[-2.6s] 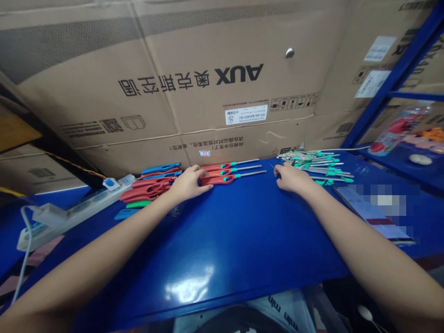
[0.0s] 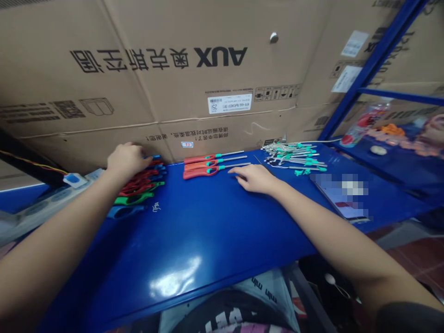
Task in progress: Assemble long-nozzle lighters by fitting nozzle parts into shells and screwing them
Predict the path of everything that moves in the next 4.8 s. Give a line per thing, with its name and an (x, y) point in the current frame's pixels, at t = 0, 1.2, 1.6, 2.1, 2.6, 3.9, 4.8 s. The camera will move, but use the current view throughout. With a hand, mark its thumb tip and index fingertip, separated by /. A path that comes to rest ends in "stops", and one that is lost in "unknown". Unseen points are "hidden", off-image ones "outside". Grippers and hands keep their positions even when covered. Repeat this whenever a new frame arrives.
blue lighter shell half: (148, 159) (218, 198) (213, 200) (206, 201) (205, 201) (201, 198) (199, 198)
blue lighter shell half: (148, 161) (218, 200) (214, 202) (209, 204) (209, 205) (217, 215) (211, 210)
left hand: (152, 157)/(145, 156) (226, 207)/(222, 205) (209, 212)/(207, 187) (201, 210)/(204, 197) (201, 211)/(204, 197) (201, 207)/(201, 193) (195, 215)/(209, 208)
right hand: (239, 178)/(229, 174) (232, 184)/(226, 181) (229, 188)/(224, 186) (227, 208)/(225, 196) (225, 208)/(223, 197) (227, 203)/(234, 204) (226, 205)/(226, 203)

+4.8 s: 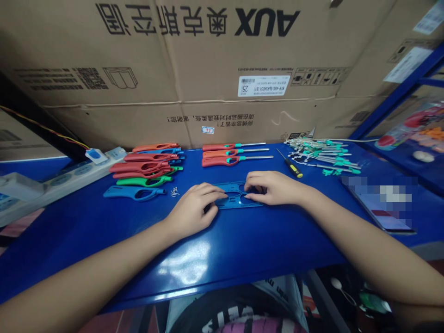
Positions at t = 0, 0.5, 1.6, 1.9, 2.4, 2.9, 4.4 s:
metal nozzle with green tip and wires: hidden hidden hidden (331, 151) (291, 136) (249, 172) (251, 190)
left hand: (215, 205)/(230, 199) (215, 200)/(229, 197) (228, 209)/(232, 198) (228, 208)/(231, 198) (217, 208)/(221, 201) (218, 208)/(219, 202) (220, 197)/(225, 190)
right hand: (248, 198)/(248, 195) (247, 197)/(244, 193) (324, 167)/(321, 165) (323, 156)/(321, 153) (289, 142)/(290, 138) (253, 177)/(244, 172) (252, 192)/(251, 191)

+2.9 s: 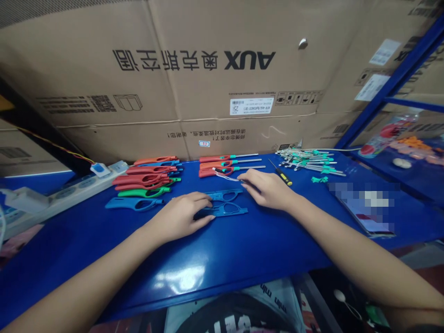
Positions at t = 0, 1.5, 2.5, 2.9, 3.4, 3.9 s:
metal nozzle with green tip and wires: (241, 181) (243, 197) (245, 204) (245, 206) (246, 210) (246, 213)
left hand: (213, 216)/(215, 210) (215, 204)/(220, 199) (217, 209)/(221, 206) (218, 210)/(221, 209) stops
right hand: (245, 186)/(237, 181) (245, 199)/(244, 199) (250, 204)/(249, 206) (249, 207)/(248, 209) (252, 212)/(250, 214) (252, 212)/(256, 218)

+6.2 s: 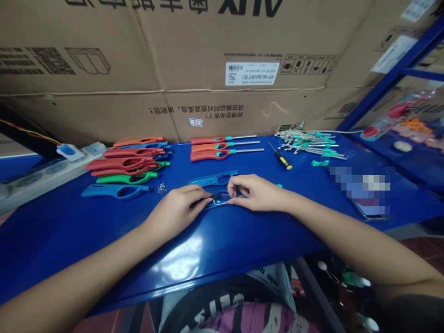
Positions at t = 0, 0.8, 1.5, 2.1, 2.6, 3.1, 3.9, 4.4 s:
left hand: (211, 200)/(213, 200) (211, 198)/(214, 198) (210, 202)/(213, 202) (206, 213)/(213, 198) (213, 210)/(219, 193) (214, 210)/(223, 199) (205, 213)/(219, 199) (207, 213)/(222, 204)
right hand: (230, 204)/(233, 198) (229, 201)/(231, 202) (230, 201)/(229, 201) (230, 201)/(230, 202) (229, 195)/(229, 197) (231, 197)/(229, 199) (239, 202)/(234, 205) (238, 203)/(231, 205)

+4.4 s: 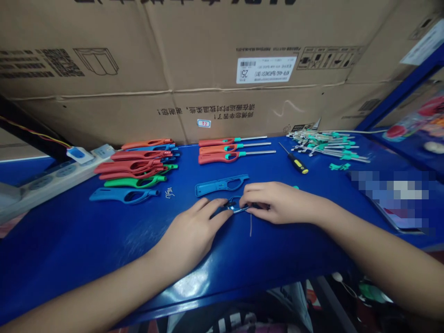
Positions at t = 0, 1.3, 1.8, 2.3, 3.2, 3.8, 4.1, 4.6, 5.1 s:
metal nozzle with green tip and wires: (247, 209) (269, 197) (269, 197) (269, 197) (248, 207) (243, 207) stops
small green plastic trigger: hidden hidden (322, 160) (256, 175) (235, 205) (231, 204) stops
left hand: (217, 221)/(233, 211) (215, 218)/(231, 210) (216, 217)/(232, 210) (217, 218)/(232, 210) (224, 216)/(229, 205) stops
right hand: (251, 210)/(243, 212) (323, 167)/(315, 158) (330, 165)/(324, 161) (260, 181)/(264, 179) (245, 204)/(243, 207) (244, 203)/(240, 207) (245, 204)/(239, 207) (243, 213)/(241, 208) (246, 212)/(230, 203)

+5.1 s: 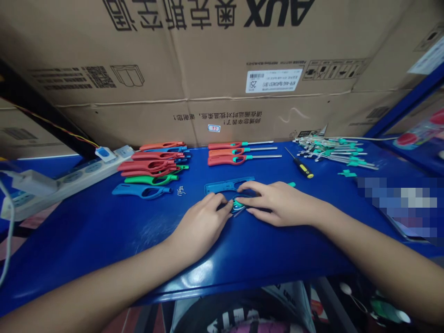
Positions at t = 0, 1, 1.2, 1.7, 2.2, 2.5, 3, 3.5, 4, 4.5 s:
metal nozzle with green tip and wires: (249, 207) (275, 199) stops
small silvery igniter part: hidden hidden hidden hidden hidden hidden (295, 148) (258, 163) (232, 194) (229, 196)
left hand: (231, 214)/(231, 208) (229, 212)/(233, 204) (228, 213)/(231, 202) (227, 213)/(230, 205) (227, 212)/(230, 204) (227, 212)/(230, 204) (226, 213)/(231, 204) (234, 200)/(233, 184) (231, 202)/(228, 199) (232, 208)/(230, 195)
right hand: (251, 211)/(237, 202) (261, 180)/(246, 174) (288, 155)/(279, 148) (308, 147)/(308, 142) (305, 150)/(309, 147) (304, 150)/(300, 144) (295, 155)/(289, 153) (263, 170)/(258, 166) (264, 162)/(267, 165) (286, 158)/(295, 163)

